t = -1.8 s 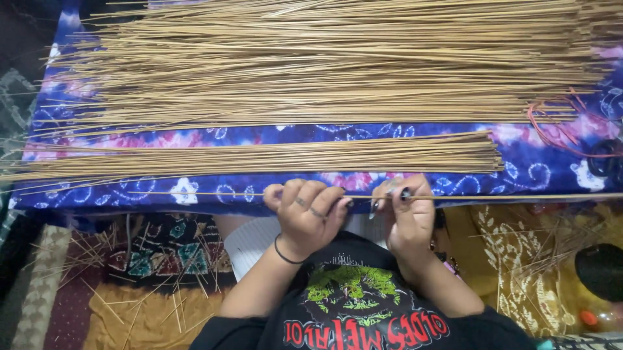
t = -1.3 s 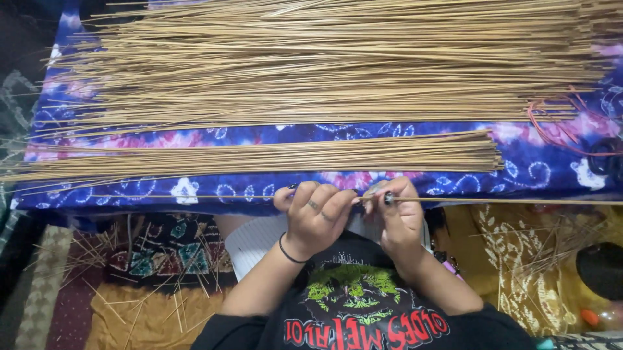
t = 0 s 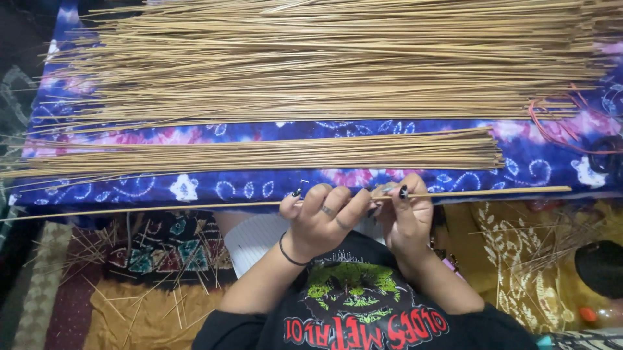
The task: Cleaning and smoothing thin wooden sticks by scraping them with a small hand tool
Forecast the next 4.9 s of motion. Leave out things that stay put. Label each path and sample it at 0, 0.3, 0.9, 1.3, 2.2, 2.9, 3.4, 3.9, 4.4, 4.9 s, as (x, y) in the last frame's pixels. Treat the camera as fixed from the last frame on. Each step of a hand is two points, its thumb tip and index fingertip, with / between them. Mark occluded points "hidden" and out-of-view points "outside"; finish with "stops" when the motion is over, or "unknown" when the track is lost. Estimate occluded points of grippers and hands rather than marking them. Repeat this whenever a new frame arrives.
thin wooden stick: (284, 202) (231, 187) (207, 193) (258, 163) hidden hidden hidden hidden hidden hidden
thin wooden stick: hidden hidden hidden hidden hidden hidden (254, 65) (258, 162) (254, 167) (260, 184)
left hand: (353, 202)/(366, 194) (361, 194)/(364, 191) (373, 182)/(370, 179) (365, 149)/(362, 155) (353, 148)/(353, 137) (349, 143)/(346, 137) (350, 147)/(346, 136) (288, 161)/(309, 157) (325, 176)/(325, 172) (335, 177)/(323, 180)
right hand: (399, 190)/(391, 198) (389, 187)/(382, 196) (406, 176)/(403, 181) (449, 163)/(457, 157) (467, 110)/(468, 105) (391, 61)/(396, 50) (387, 63)/(381, 62) (350, 209)/(352, 198) (363, 186)/(369, 185) (369, 178)/(382, 171)

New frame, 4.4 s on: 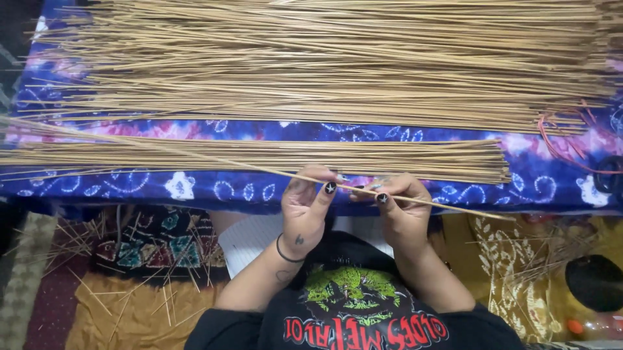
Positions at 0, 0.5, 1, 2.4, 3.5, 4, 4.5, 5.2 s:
thin wooden stick: (259, 168) (265, 187) (271, 185) (247, 182) (218, 180) (208, 174) (210, 174) (197, 186)
left hand: (333, 182)/(334, 177) (344, 184)/(331, 185) (340, 184)/(328, 185) (326, 182)/(317, 182) (326, 182)/(316, 183) (326, 180)/(319, 178) (369, 224)/(366, 216) (375, 189)/(368, 185)
right hand: (372, 194)/(378, 193) (379, 186)/(393, 180) (382, 190)/(400, 186) (402, 188)/(411, 186) (423, 191)/(418, 190) (438, 193)/(418, 191) (455, 188)/(437, 183) (410, 190)/(399, 186)

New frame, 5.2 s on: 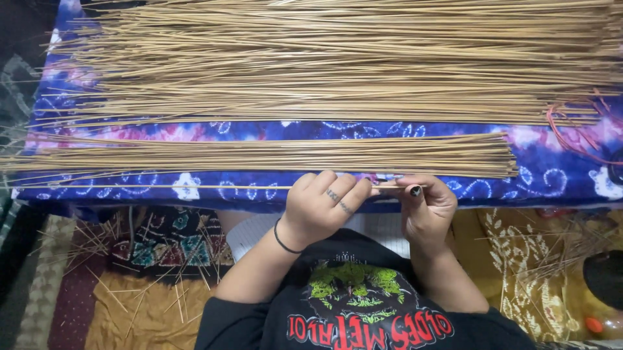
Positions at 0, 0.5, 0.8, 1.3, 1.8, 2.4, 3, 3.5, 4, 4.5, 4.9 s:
thin wooden stick: (200, 187) (201, 182) (201, 185) (206, 181) (215, 185) (218, 192) (248, 183) (278, 194) (321, 191) (331, 191) (358, 189)
left hand: (374, 186)/(367, 182) (373, 185)/(368, 175) (370, 185)/(360, 181) (374, 189)/(360, 188) (372, 188)/(367, 185) (365, 192)/(358, 188) stops
right hand: (413, 186)/(402, 182) (444, 182)/(418, 183) (443, 188)/(416, 186) (443, 197)/(410, 195) (450, 191)/(419, 197) (455, 184)/(426, 192) (427, 191)/(414, 191) (430, 187)/(419, 190) (424, 194)/(418, 193) (434, 186)/(424, 188) (418, 188)/(418, 182)

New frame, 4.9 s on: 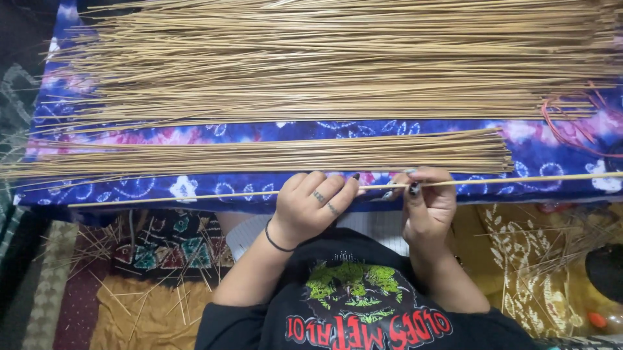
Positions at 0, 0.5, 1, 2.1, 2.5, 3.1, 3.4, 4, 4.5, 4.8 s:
thin wooden stick: (352, 188) (368, 189) (386, 186) (439, 202) (470, 200) (513, 195) (538, 199) (558, 199) (544, 193) (516, 183)
left hand: (359, 187)/(357, 182) (360, 189)/(354, 182) (357, 188)/(350, 184) (361, 198)/(355, 192) (359, 195)/(353, 187) (362, 196)/(357, 192) (358, 191)/(351, 187) (342, 182)/(339, 176) (352, 186)/(349, 181) (348, 188)/(343, 178)
right hand: (412, 186)/(412, 179) (406, 190)/(401, 189) (399, 187)/(398, 183) (383, 200)/(378, 198) (397, 193)/(392, 194) (385, 195)/(383, 192) (410, 191)/(405, 190) (411, 181)/(405, 184) (399, 181)/(393, 186) (421, 175)/(411, 181)

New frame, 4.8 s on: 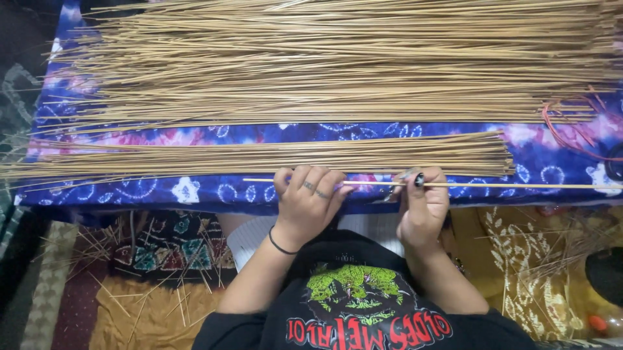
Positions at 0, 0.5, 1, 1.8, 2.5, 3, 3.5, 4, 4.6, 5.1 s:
thin wooden stick: (516, 186) (457, 190) (410, 179) (361, 161) (292, 159) hidden hidden hidden hidden hidden
thin wooden stick: hidden hidden hidden hidden hidden hidden hidden hidden (246, 98) (252, 193)
left hand: (348, 189)/(344, 180) (356, 188)/(354, 183) (340, 180)/(338, 174) (334, 165)/(333, 164) (336, 161)/(335, 151) (339, 168)/(348, 148) (344, 165)/(348, 146) (348, 171)/(342, 142) (345, 176)/(340, 139) (309, 171)/(330, 186)
right hand: (421, 176)/(411, 183) (391, 178)/(380, 182) (427, 173)/(415, 175) (456, 149)/(468, 149) (485, 150)/(546, 152) (462, 155)/(519, 137) (465, 140)/(495, 115) (412, 50)/(417, 55) (376, 109)/(365, 107) (352, 204)/(359, 178)

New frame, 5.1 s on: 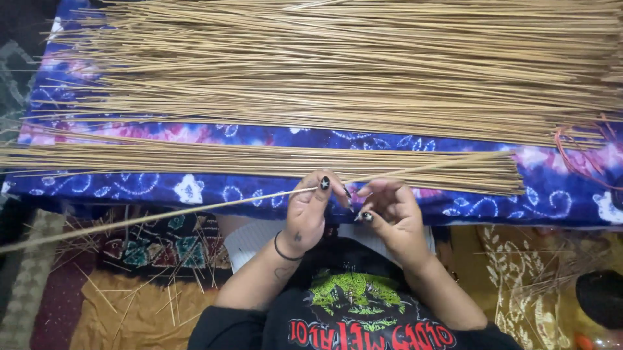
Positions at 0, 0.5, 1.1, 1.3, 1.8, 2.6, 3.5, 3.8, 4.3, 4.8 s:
thin wooden stick: (265, 196) (290, 170) (280, 186) (259, 191) (257, 197) (241, 199) (226, 204) (196, 195) (191, 217) (196, 203)
left hand: (326, 178)/(346, 195) (379, 212)/(382, 194) (361, 194)/(361, 183) (359, 196)/(355, 194) (368, 199)/(356, 197) (365, 201)/(365, 197) (361, 193)/(357, 196) (365, 197)/(365, 198) (373, 201)/(375, 197) (369, 201)/(370, 195)
right hand: (364, 213)/(372, 187) (399, 188)/(409, 194) (403, 192)/(414, 194) (402, 191)/(412, 191) (399, 195)/(412, 200) (411, 194)/(420, 196) (436, 193)/(443, 192) (426, 192)/(433, 191) (425, 194)/(409, 187) (436, 195)/(421, 193)

